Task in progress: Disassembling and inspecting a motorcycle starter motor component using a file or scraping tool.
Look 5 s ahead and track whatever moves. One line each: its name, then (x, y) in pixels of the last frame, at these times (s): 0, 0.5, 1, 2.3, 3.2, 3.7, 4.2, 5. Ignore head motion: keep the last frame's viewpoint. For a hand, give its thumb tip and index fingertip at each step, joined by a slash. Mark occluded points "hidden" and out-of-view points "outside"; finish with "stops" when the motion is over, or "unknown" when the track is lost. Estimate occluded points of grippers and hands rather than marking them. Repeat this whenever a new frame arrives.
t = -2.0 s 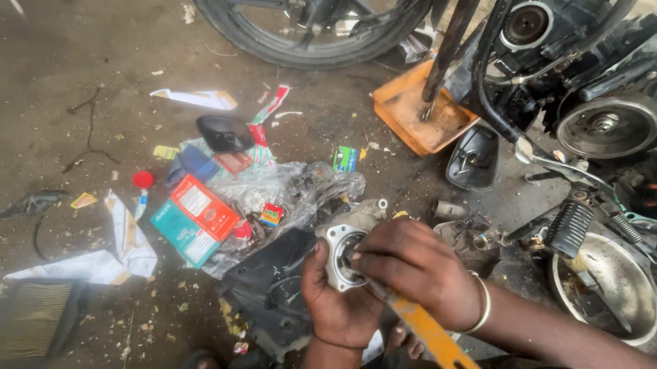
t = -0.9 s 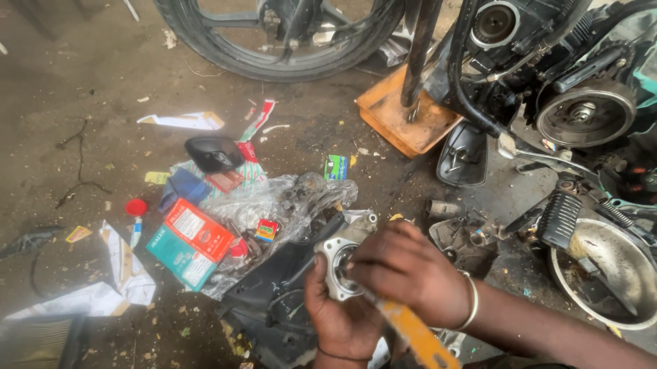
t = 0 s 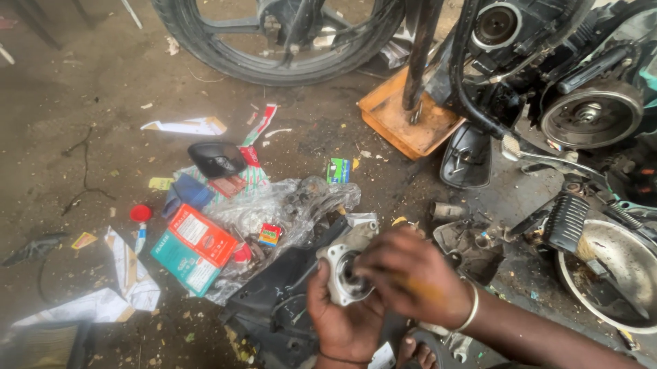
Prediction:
orange hacksaw blade scraper: (409, 284) (400, 286) (407, 298) (426, 298) (412, 326) (407, 323) (415, 321) (428, 351)
silver starter motor end housing: (349, 266) (350, 265) (348, 266) (352, 267) (350, 270) (347, 268) (353, 272) (364, 274)
left hand: (318, 264)/(346, 254) (322, 261)/(349, 251) (317, 262)/(344, 249) (321, 260)/(352, 252) (323, 264)/(360, 250) (320, 262)/(349, 252) (327, 263)/(358, 250) (344, 261)/(368, 260)
right hand: (361, 285)/(357, 284) (363, 301)/(354, 290) (370, 295)/(359, 281) (365, 289)/(363, 285) (376, 307)/(363, 297) (367, 298)/(359, 286) (377, 318)/(368, 306) (381, 323)/(370, 317)

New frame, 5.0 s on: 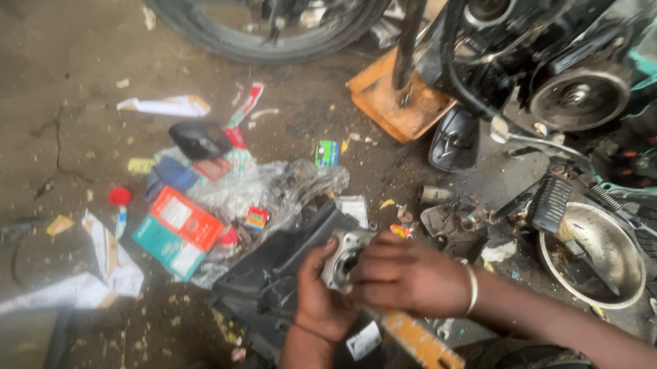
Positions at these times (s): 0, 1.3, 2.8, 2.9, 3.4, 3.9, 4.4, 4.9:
orange hacksaw blade scraper: (409, 333) (424, 270) (413, 260) (417, 224) (397, 213) (387, 213) (375, 182) (414, 262)
silver starter motor end housing: (347, 258) (350, 256) (353, 256) (350, 254) (327, 250) (309, 249) (293, 240) (301, 265)
left hand: (326, 245)/(351, 244) (319, 242)/(357, 230) (330, 241)/(358, 232) (323, 244)/(349, 232) (279, 270)/(323, 224) (276, 261)/(301, 207) (270, 284)/(267, 214) (273, 322)/(292, 218)
right hand: (362, 306)/(351, 301) (368, 272)/(372, 260) (370, 269)/(371, 261) (366, 260)/(369, 249) (354, 255)/(350, 234) (339, 251)/(340, 238) (317, 228)/(327, 205) (338, 296)/(334, 289)

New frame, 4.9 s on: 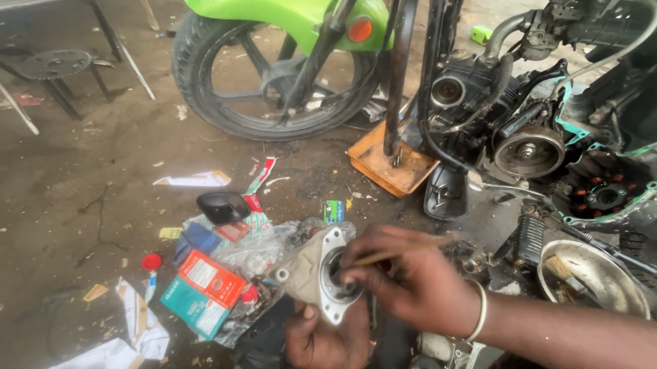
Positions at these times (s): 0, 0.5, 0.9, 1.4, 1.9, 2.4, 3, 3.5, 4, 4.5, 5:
orange hacksaw blade scraper: (395, 252) (400, 222) (388, 226) (383, 259) (384, 254) (372, 281) (403, 233) (405, 236) (407, 238) (393, 237) (388, 232)
silver starter motor end housing: (320, 274) (327, 274) (321, 276) (322, 277) (337, 268) (330, 273) (327, 266) (327, 268) (326, 268) (316, 272) (312, 274)
left hand: (303, 312)/(311, 243) (306, 310)/(317, 240) (304, 312)/(318, 240) (304, 313)/(315, 243) (307, 278)/(330, 239) (300, 269)/(323, 236) (297, 279)/(311, 240) (301, 281)/(298, 235) (302, 282)/(295, 240) (297, 286)/(280, 252) (297, 295)/(268, 258)
right hand: (349, 281)/(346, 274) (347, 275)/(348, 263) (347, 281)/(346, 271) (353, 289)/(351, 278) (364, 290)/(354, 279) (360, 312)/(346, 299) (358, 273)/(354, 261) (359, 270)/(359, 260) (358, 271)/(359, 261) (345, 269)/(352, 263) (344, 264)/(342, 252)

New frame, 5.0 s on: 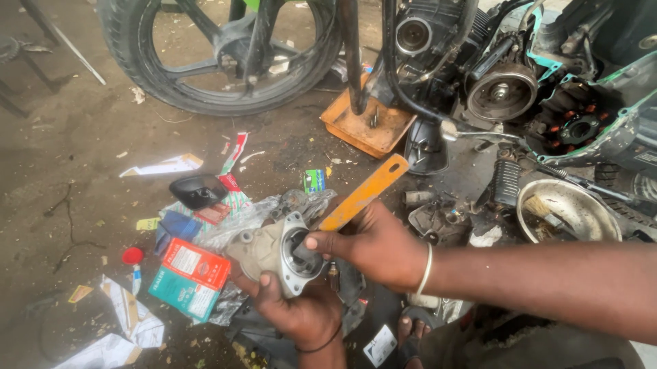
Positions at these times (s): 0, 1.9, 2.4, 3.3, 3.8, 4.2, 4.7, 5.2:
orange hacksaw blade scraper: (357, 201) (499, 119) (474, 95) (404, 261) (387, 267) (406, 278) (323, 308) (353, 280)
silver starter motor end housing: (282, 254) hidden hidden (288, 269) (295, 299) (296, 310) (286, 329) (315, 302)
starter motor armature with copper windings: hidden hidden hidden (326, 277) (326, 277) (326, 277) (345, 274) (362, 271)
right hand: (313, 240)/(312, 228) (397, 148)/(407, 140) (407, 126)/(405, 122) (406, 284)/(412, 283) (398, 277)/(401, 273) (390, 280)/(394, 273) (341, 292)/(325, 292) (371, 289)/(354, 271)

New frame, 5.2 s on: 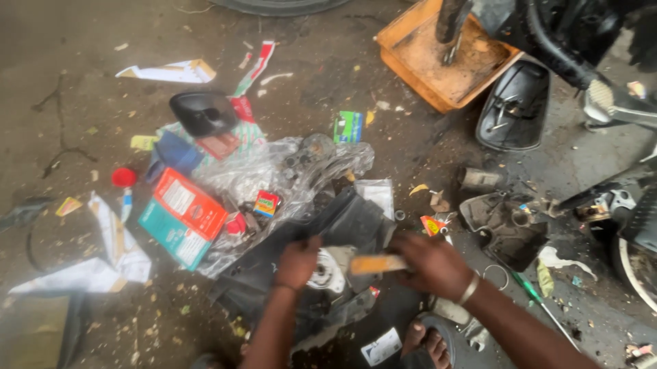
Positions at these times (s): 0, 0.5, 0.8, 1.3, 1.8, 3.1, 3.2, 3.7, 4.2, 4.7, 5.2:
orange hacksaw blade scraper: (380, 263) (451, 243) (429, 234) (369, 222) outside outside outside outside outside outside outside
silver starter motor end housing: (328, 269) (372, 242) (365, 244) hidden hidden hidden hidden hidden hidden hidden outside
starter motor armature with copper windings: (396, 262) (419, 263) (415, 267) (381, 279) outside hidden outside hidden outside hidden hidden
left hand: (318, 235)/(314, 249) (364, 218)/(347, 223) (366, 259)/(346, 229) (356, 226)/(372, 218) outside/(241, 324) outside/(267, 349) outside/(265, 350) outside/(264, 352) outside/(224, 358) outside outside
right hand: (399, 279)/(385, 254) (427, 262)/(431, 259) (418, 254)/(410, 252) (367, 270)/(361, 228) outside outside outside outside outside outside outside

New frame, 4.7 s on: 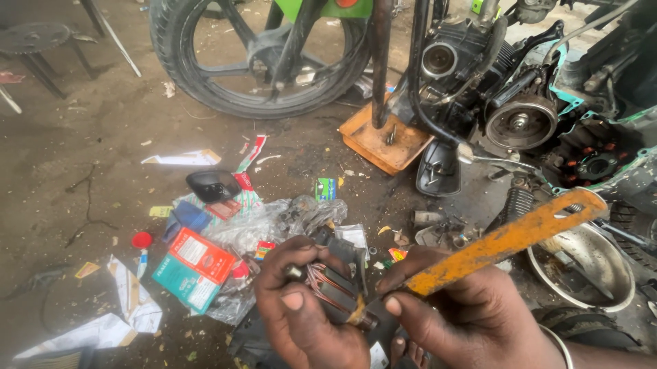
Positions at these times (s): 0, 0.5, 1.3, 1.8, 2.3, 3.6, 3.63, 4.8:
orange hacksaw blade scraper: (491, 248) (459, 250) (493, 266) (476, 287) (507, 253) (480, 256) (475, 257) (402, 292)
starter motor armature with copper windings: (332, 295) (283, 297) (321, 290) (325, 293) (310, 305) (321, 309) (322, 308) (304, 312)
left hand: (289, 288)/(301, 257) (240, 309)/(256, 265) (268, 294)/(291, 255) (269, 295)/(291, 259) (258, 312)/(288, 272) (289, 289)/(281, 277) (290, 287)/(280, 275) (276, 295)/(272, 288)
right hand: (398, 309)/(389, 296) (400, 310)/(393, 294) (391, 311)/(375, 301) (385, 322)/(377, 307) (395, 315)/(380, 306) (387, 313)/(379, 308) (385, 314)/(377, 310) (376, 326)/(375, 315)

